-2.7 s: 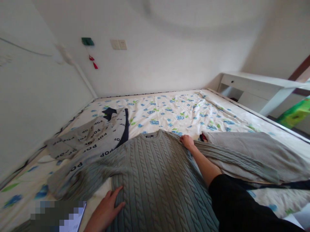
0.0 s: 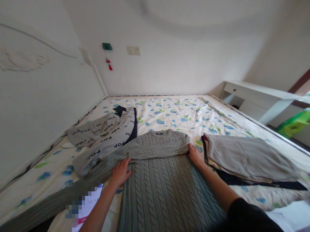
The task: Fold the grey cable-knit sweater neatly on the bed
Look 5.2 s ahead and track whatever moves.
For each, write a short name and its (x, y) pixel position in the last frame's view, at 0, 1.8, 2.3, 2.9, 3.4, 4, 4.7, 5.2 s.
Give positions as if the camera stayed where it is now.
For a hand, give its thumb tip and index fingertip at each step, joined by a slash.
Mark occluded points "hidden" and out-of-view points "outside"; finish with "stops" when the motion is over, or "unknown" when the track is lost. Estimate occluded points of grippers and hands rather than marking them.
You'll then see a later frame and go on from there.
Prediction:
left hand: (128, 171)/(131, 161) (129, 177)/(130, 174) unknown
right hand: (190, 152)/(188, 146) (195, 149)/(193, 146) (195, 152)/(188, 146) (189, 138)/(185, 136) (188, 139)/(187, 135) (183, 145)/(182, 141) (174, 146)/(173, 145) (201, 176)/(197, 173)

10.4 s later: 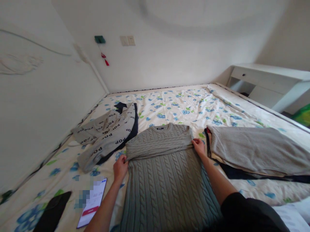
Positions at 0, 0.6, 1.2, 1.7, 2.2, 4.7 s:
grey cable-knit sweater: (162, 160) (163, 160) (163, 159) (163, 158) (163, 159) (169, 184)
left hand: (127, 161)/(126, 161) (130, 145)/(131, 147) (132, 143)/(129, 141) (135, 152)/(136, 151) (134, 154)/(134, 155) (122, 181)/(120, 177)
right hand: (192, 140)/(194, 140) (193, 141)/(196, 139) (192, 140)/(195, 139) (190, 140)/(193, 143) (194, 141)/(195, 145) (205, 154)/(206, 156)

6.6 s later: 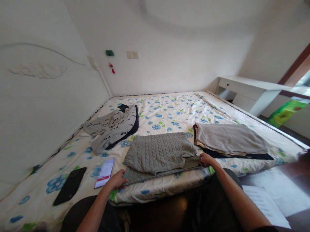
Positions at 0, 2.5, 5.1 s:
left hand: (130, 180)/(129, 175) (147, 171)/(138, 179) unknown
right hand: (195, 166)/(196, 162) (181, 168)/(185, 171) (185, 138)/(186, 140)

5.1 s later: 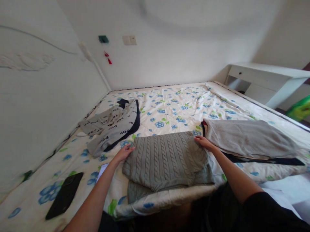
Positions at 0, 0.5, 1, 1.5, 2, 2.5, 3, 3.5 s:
right hand: (193, 138)/(193, 139) (188, 133)/(189, 136) (191, 133)/(193, 133) (182, 136)/(181, 131) (178, 140)/(178, 135) (145, 143)/(147, 137) (166, 140)/(168, 134) (184, 136)/(186, 132)

